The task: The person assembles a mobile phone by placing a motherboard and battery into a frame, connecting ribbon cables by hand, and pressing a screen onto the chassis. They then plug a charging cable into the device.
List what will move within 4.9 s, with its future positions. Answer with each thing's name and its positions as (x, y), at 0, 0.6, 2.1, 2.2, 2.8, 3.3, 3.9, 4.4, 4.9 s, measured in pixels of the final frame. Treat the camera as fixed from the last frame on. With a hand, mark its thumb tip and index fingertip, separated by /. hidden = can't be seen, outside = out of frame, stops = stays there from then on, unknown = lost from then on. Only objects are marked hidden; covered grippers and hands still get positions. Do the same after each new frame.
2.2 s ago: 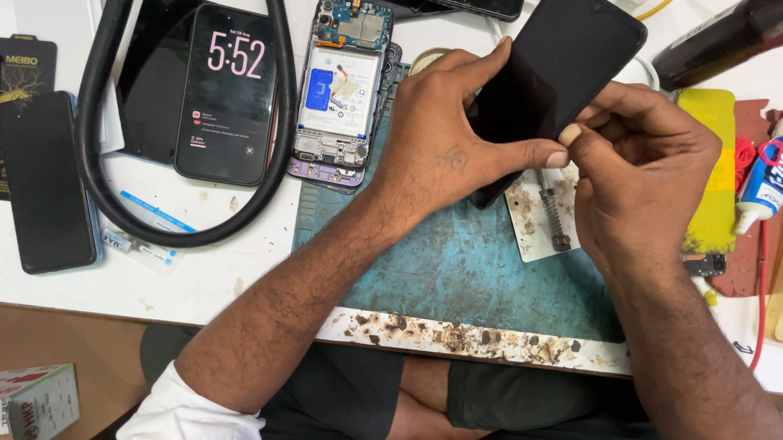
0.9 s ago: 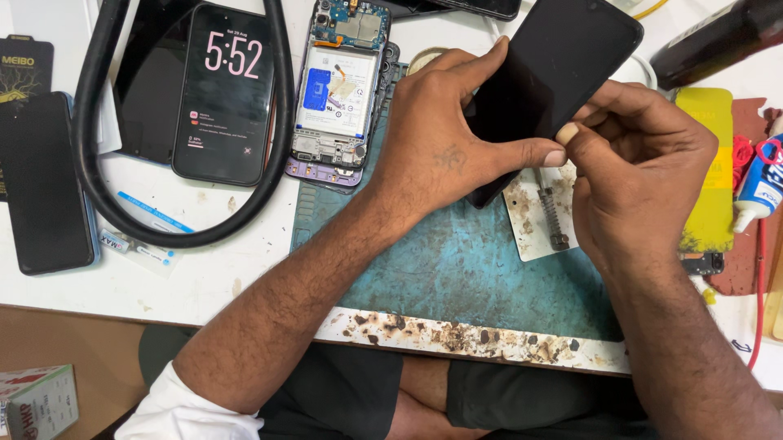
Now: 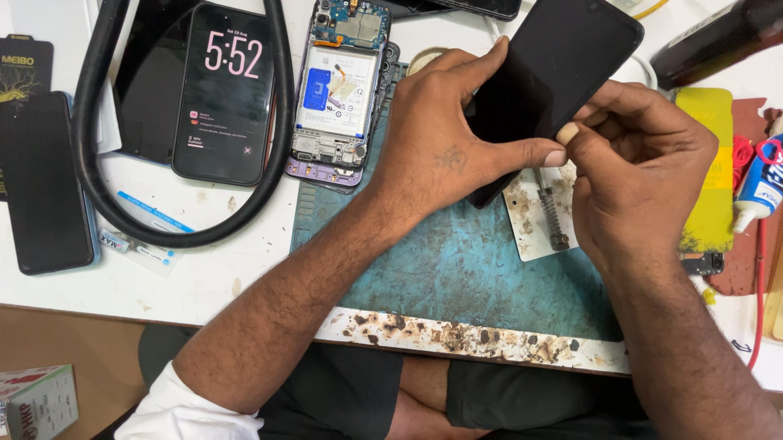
black smartphone with open back: (549, 86) (550, 85) (547, 79) (546, 80) (551, 75) (573, 85) (585, 111) (577, 95) (504, 32)
left hand: (558, 168)/(502, 45) (557, 168)/(503, 44) (557, 163)/(499, 39) (563, 162)/(505, 30) (560, 163)/(511, 22) (511, 61)/(564, 94) (572, 145)/(567, 74) (581, 156)/(556, 31) (519, 57)/outside
right hand: (569, 129)/(580, 95) (567, 130)/(582, 96) (569, 125)/(579, 102) (567, 127)/(580, 102) (580, 127)/(594, 96) (626, 142)/(699, 62) (621, 136)/(670, 56) (611, 127)/(633, 72) (701, 53)/(707, 32)

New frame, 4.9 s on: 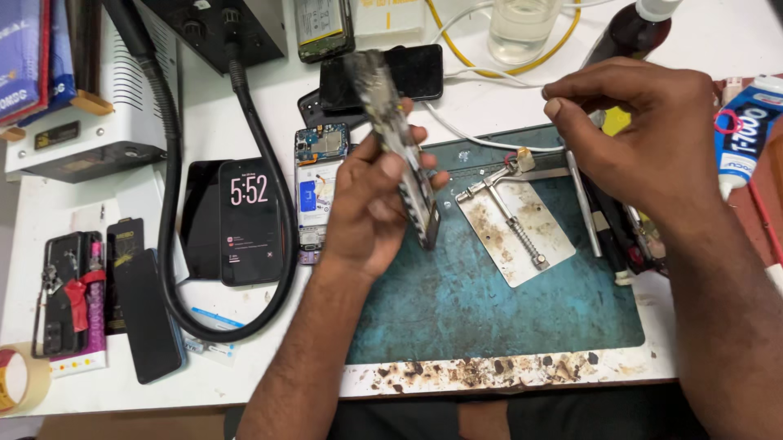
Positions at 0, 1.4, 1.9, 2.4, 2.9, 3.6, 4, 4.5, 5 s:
black smartphone with open back: (395, 147) (316, 141) (315, 142) (288, 146) (301, 141) (351, 155) (348, 157) (342, 159) (338, 155)
white charging cable: (489, 143) (459, 134) (463, 135) (440, 143) (442, 143) (478, 142) (476, 145) (475, 145) (470, 143)
left hand: (394, 164)/(408, 111) (288, 124)/(320, 119) (287, 126)/(321, 120) (266, 133)/(295, 128) (256, 131)/(315, 121) (305, 137)/(370, 127) (307, 142)/(367, 128) (305, 148)/(353, 132) (308, 147)/(347, 127)
right hand: (557, 102)/(555, 87) (447, 78)/(443, 65) (448, 78)/(446, 64) (451, 80)/(457, 61) (457, 173)/(462, 161) (435, 205)/(447, 190) (437, 200)/(453, 192) (439, 195)/(453, 190) (445, 192)/(454, 186)

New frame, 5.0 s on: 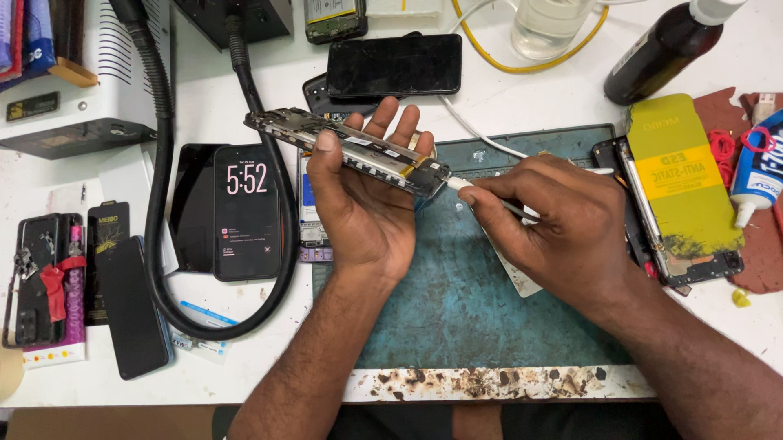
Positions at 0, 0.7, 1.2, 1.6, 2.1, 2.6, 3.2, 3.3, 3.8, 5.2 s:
black smartphone with open back: (351, 149) (352, 152) (361, 141) (437, 174) (452, 178) (457, 180) (480, 177) (480, 173) (472, 163) (465, 168)
white charging cable: (504, 149) (497, 151) (484, 149) (491, 294) (495, 296) (487, 298) (475, 302) (473, 298) (460, 299) (457, 303)
left hand: (321, 140)/(362, 118) (329, 146)/(367, 121) (335, 133)/(378, 107) (418, 213)/(473, 129) (439, 210)/(477, 162) (448, 215)/(490, 148) (498, 218)/(497, 160) (500, 219)/(499, 166) (485, 226)/(495, 152) (474, 226)/(502, 153)
right hand: (468, 199)/(479, 193) (464, 195)/(472, 188) (478, 190)/(484, 179) (465, 220)/(482, 145) (477, 204)/(515, 104) (479, 204)/(501, 123) (514, 186)/(516, 123) (511, 185)/(506, 134) (488, 182)/(481, 147) (466, 174)/(451, 148)

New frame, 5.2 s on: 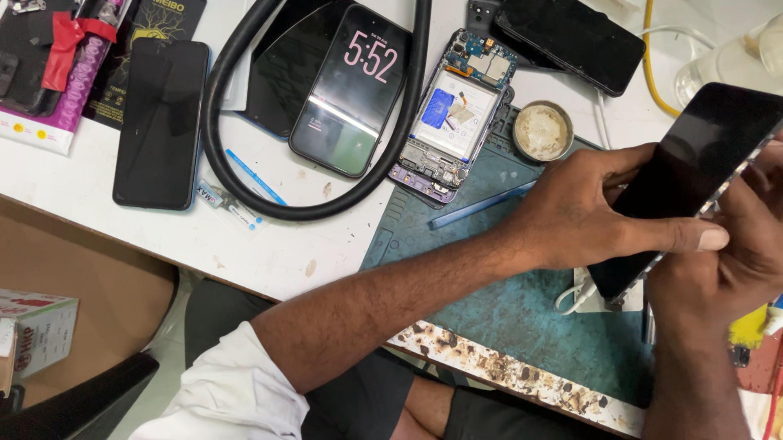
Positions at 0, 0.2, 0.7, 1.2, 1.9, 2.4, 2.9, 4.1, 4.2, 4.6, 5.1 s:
black smartphone with open back: (683, 186) (682, 187) (684, 190) (682, 189) (697, 201) (675, 216) (665, 217) (690, 214) (697, 211) (700, 222) (690, 222)
white charging cable: (566, 299) (564, 299) (565, 300) (563, 300) (567, 300) (619, 277) (633, 273) (543, 295) stops
left hand: (708, 250)/(690, 188) (703, 253)/(682, 194) (705, 255)/(685, 193) (709, 252)/(680, 199) (724, 273)/(691, 191) (688, 244)/(700, 206) (687, 244)/(691, 201) (699, 280)/(689, 192) (724, 285)/(698, 176) (712, 302)/(690, 182) (702, 294)/(696, 188)
right hand: (687, 193)/(687, 160) (692, 201)/(695, 166) (684, 203)/(688, 172) (689, 184)/(693, 160) (718, 181)/(721, 174) (712, 193)/(742, 196) (692, 198)/(720, 194) (719, 209)/(745, 197) (740, 201)/(749, 186) (708, 199)/(721, 198) (697, 207)/(704, 198)

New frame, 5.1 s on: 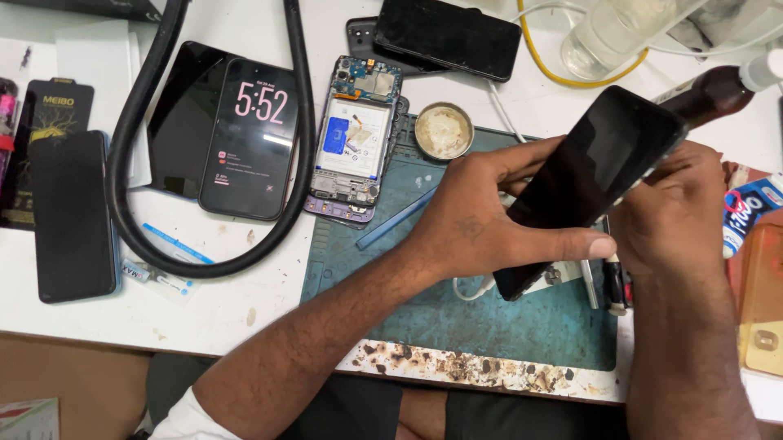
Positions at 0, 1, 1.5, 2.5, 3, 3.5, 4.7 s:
black smartphone with open back: (587, 186) (560, 186) (543, 182) (563, 186) (567, 190) (570, 191) (560, 195)
white charging cable: (465, 292) (479, 290) (557, 240) (582, 222) (577, 220) (578, 222) (534, 147)
left hand: (595, 260)/(582, 153) (578, 246)/(561, 150) (555, 197)/(575, 156) (535, 182)/(579, 202) (546, 199)/(578, 203) (548, 197)/(568, 227) (537, 173)/(574, 210)
right hand: (599, 166)/(600, 158) (579, 163)/(567, 153) (595, 150)/(590, 125) (600, 174)/(608, 138) (600, 186)/(605, 161) (607, 188)/(602, 161) (587, 180)/(578, 165)

